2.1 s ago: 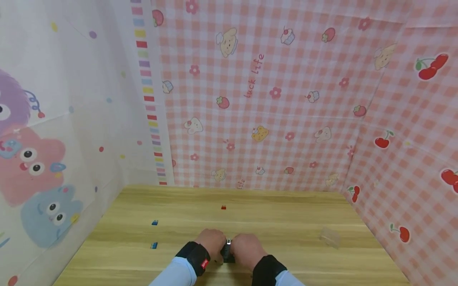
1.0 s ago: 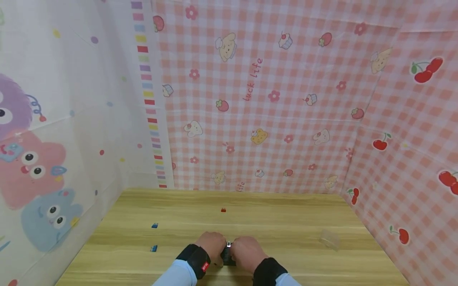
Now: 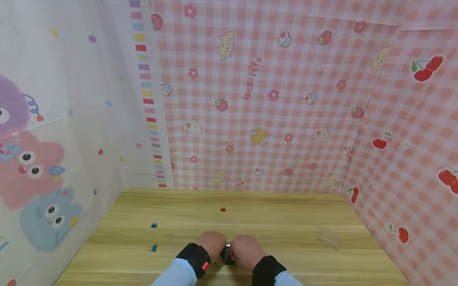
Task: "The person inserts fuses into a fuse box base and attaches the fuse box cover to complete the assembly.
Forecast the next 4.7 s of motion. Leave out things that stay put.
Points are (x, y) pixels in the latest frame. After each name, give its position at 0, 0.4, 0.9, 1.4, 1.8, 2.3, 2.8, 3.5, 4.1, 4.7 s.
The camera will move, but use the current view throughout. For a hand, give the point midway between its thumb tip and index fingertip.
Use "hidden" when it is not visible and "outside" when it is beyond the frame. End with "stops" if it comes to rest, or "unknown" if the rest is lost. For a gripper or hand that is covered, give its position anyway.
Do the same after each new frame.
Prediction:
right hand: (232, 252) (232, 252) (232, 253) (232, 252) (232, 252) (232, 253) (232, 253) (232, 253) (231, 254) (235, 243)

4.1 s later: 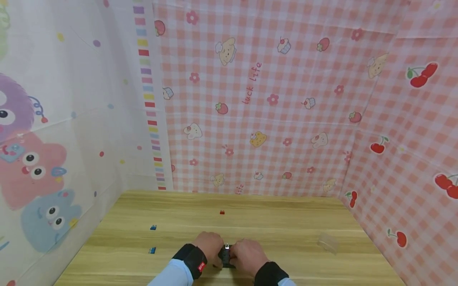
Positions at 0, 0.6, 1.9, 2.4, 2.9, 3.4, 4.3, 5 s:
left hand: (219, 253) (218, 249) (218, 230) (218, 225) (219, 221) (222, 218) (224, 214) (224, 214)
right hand: (231, 257) (234, 245) (243, 242) (244, 243) (244, 244) (244, 245) (247, 246) (249, 247)

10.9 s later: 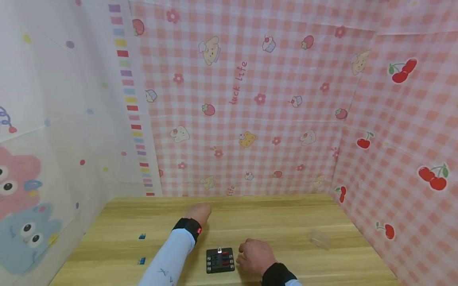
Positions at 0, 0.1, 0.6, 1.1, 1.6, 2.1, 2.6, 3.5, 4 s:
small red blade fuse: hidden hidden hidden hidden hidden hidden (206, 237) (208, 245) (209, 247)
left hand: (206, 213) (206, 213) (201, 216) (202, 222) (202, 225) (204, 229) (205, 232) (207, 241) (209, 242)
right hand: (238, 251) (238, 251) (236, 250) (235, 250) (235, 250) (235, 250) (235, 249) (229, 254) (225, 255)

